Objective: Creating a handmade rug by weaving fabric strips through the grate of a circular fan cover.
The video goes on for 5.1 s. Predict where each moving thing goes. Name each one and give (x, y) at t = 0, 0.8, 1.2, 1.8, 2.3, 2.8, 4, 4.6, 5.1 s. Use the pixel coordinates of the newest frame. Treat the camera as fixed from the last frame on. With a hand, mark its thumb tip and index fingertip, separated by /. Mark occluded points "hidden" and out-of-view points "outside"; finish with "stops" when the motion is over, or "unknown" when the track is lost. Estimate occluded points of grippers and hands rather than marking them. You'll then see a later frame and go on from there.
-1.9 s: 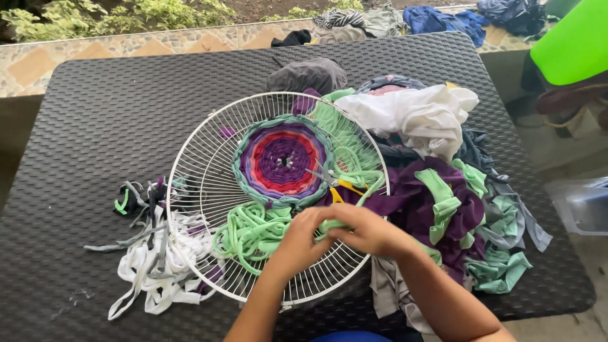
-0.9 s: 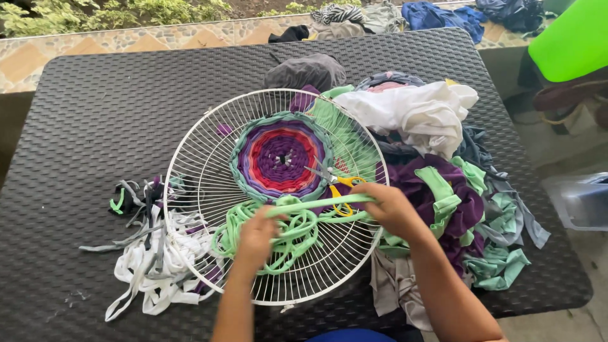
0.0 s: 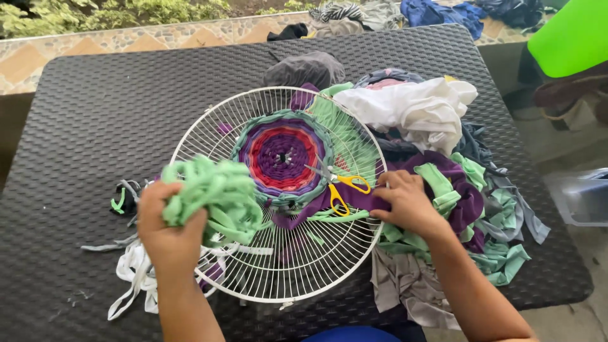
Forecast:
long mint green fabric strip: (211, 195) (245, 184) stops
purple fabric strip: (350, 198) (304, 189) (282, 185) (299, 210) (267, 245) (305, 245) (315, 240) (319, 239) (323, 237)
left hand: (208, 209)/(194, 189) (252, 195)/(261, 192) (199, 196)/(204, 190) (266, 242)/(268, 222) (341, 232)/(331, 222) (310, 220)/(315, 219) (319, 231)/(322, 221) (317, 222)/(314, 213) (319, 220)/(318, 210)
right hand: (372, 213)/(373, 197) (383, 200)/(370, 184) (408, 177)/(404, 163) (370, 193)/(355, 181) (336, 214)/(325, 202) (337, 221)/(328, 208) (337, 209)/(331, 206) (330, 220)/(330, 209) (331, 218)/(335, 213)

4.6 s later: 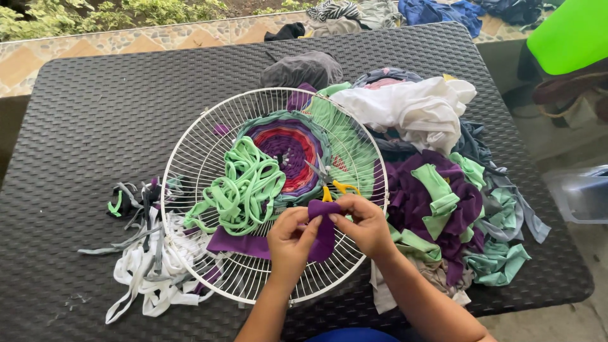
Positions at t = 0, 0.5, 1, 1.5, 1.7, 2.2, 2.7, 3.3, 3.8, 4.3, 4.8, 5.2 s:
purple fabric strip: (321, 239) (325, 238) (323, 242) (324, 237) (328, 232) (320, 220) (323, 232) (328, 254) (326, 252) (335, 241) (324, 243) (322, 255)
left hand: (318, 221)/(315, 212) (320, 220)/(320, 209) (325, 220)/(324, 213) (338, 227)/(335, 220) (331, 227)/(335, 218) (321, 234)/(314, 202) (342, 234)/(334, 204) (339, 228)/(340, 220) (340, 229)/(338, 224) (336, 224)/(334, 224) (330, 223)/(328, 216) (317, 213)/(317, 207)
right hand: (332, 219)/(332, 209) (333, 218)/(337, 213) (339, 213)/(334, 203) (339, 213)/(338, 208) (339, 211)/(340, 210) (389, 173)/(387, 168) (339, 216)/(338, 210) (338, 216)/(339, 215) (342, 214)/(338, 214) (340, 216)/(340, 218) (337, 220)/(336, 219) (335, 218)/(328, 213)

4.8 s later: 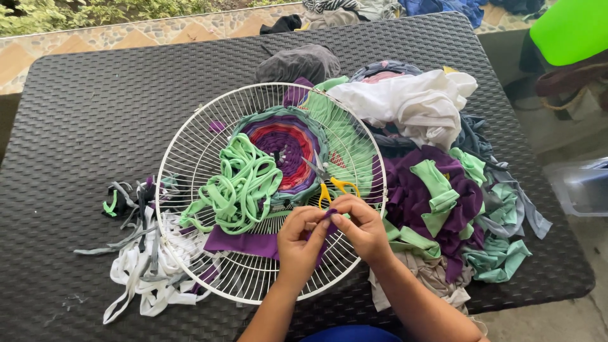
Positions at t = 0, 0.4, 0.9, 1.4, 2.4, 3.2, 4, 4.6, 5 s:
purple fabric strip: (321, 242) (319, 254) (315, 257) (323, 244) (311, 234) (329, 232) (334, 222) (313, 259) (316, 257)
left hand: (326, 222)/(325, 215) (314, 213)/(313, 206) (307, 210)/(307, 204) (321, 219)/(321, 213) (332, 225)/(329, 217) (329, 224)/(326, 213) (333, 236)/(329, 228) (342, 228)/(333, 209) (336, 220)/(333, 209)
right hand: (333, 219)/(333, 218) (333, 217)/(326, 211) (329, 221)/(326, 226) (333, 215)/(331, 210) (332, 218)/(332, 216) (355, 198)/(355, 194) (369, 182)/(365, 179) (343, 201)/(341, 201) (343, 203)/(342, 201)

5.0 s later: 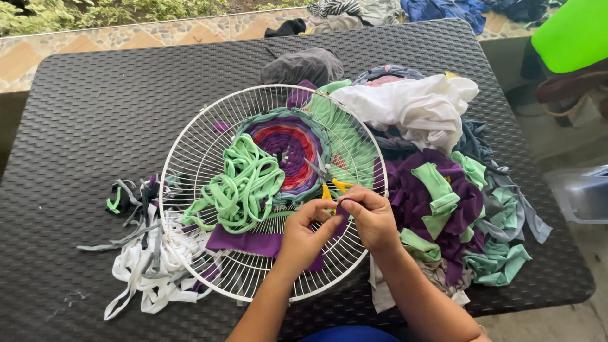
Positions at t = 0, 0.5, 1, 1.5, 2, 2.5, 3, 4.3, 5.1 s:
purple fabric strip: (318, 256) (329, 229) (331, 230) (319, 227) (316, 230) (314, 245) (327, 237) (307, 244) (307, 244)
yellow-handled scissors: (327, 180) (327, 180) (327, 180) (327, 180) (327, 180) (327, 180) (327, 180) (340, 193) (328, 219)
left hand: (339, 220)/(336, 209) (331, 212)/(330, 202) (332, 215)/(331, 207) (332, 213)/(328, 205) (330, 213)/(326, 205) (311, 206)/(314, 198) (327, 218)/(327, 210) (303, 205)/(302, 200) (304, 207)/(303, 205)
right hand: (346, 203)/(345, 201) (344, 209)/(341, 198) (343, 210)/(344, 204) (340, 213)/(343, 205) (337, 213)/(337, 204) (331, 220)/(336, 212) (335, 213)/(338, 210) (349, 214)/(348, 199) (330, 244)/(330, 211)

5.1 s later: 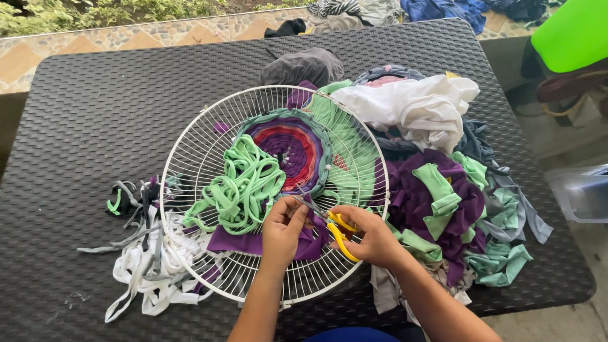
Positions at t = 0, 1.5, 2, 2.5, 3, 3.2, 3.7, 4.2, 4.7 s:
purple fabric strip: (308, 245) (308, 244) (299, 239) (271, 245) (268, 244) (269, 244) (286, 242) (248, 241) (227, 238)
yellow-handled scissors: (329, 220) (326, 223) (329, 190) (334, 197) stops
wide purple fabric strip: hidden hidden hidden hidden (406, 174) (416, 170) (299, 211) (337, 196) (321, 231)
left hand: (304, 208)/(304, 205) (307, 211)/(306, 212) (291, 210)/(290, 202) (333, 230)/(334, 222) (331, 228)/(336, 220) (339, 221)/(342, 209) (260, 213)/(249, 199) (322, 247)/(315, 236) (303, 235)/(306, 219)
right hand: (330, 246)/(331, 212) (325, 250)/(331, 213) (337, 215)/(338, 181) (398, 194)/(397, 183) (415, 172)/(415, 164) (440, 168)/(434, 158) (357, 219)/(352, 202) (361, 183)/(347, 171) (336, 250)/(316, 225)

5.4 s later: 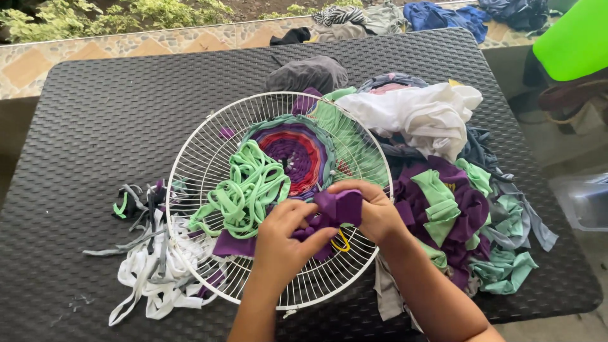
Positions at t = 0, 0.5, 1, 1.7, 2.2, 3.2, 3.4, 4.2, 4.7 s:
purple fabric strip: (237, 245) (235, 245) (247, 248) (282, 250) (244, 248) stops
wide purple fabric strip: (337, 209) (331, 232) (331, 244) (323, 238) (321, 248) (324, 238) (328, 242) (329, 241) (325, 237)
left hand: (334, 232)/(319, 208) (305, 231)/(313, 233) (323, 235)/(325, 239) (284, 214)/(290, 216) (315, 234)/(298, 197) (308, 215)/(297, 189) (319, 218)/(312, 197) (319, 216)/(320, 211) (327, 221)/(322, 215)
right hand: (345, 201)/(334, 193) (363, 226)/(355, 214) (332, 225)/(329, 219) (326, 223)/(326, 219) (320, 228)/(316, 210) (330, 214)/(328, 207) (328, 217)/(326, 209) (338, 215)/(333, 212) (334, 213)/(332, 209)

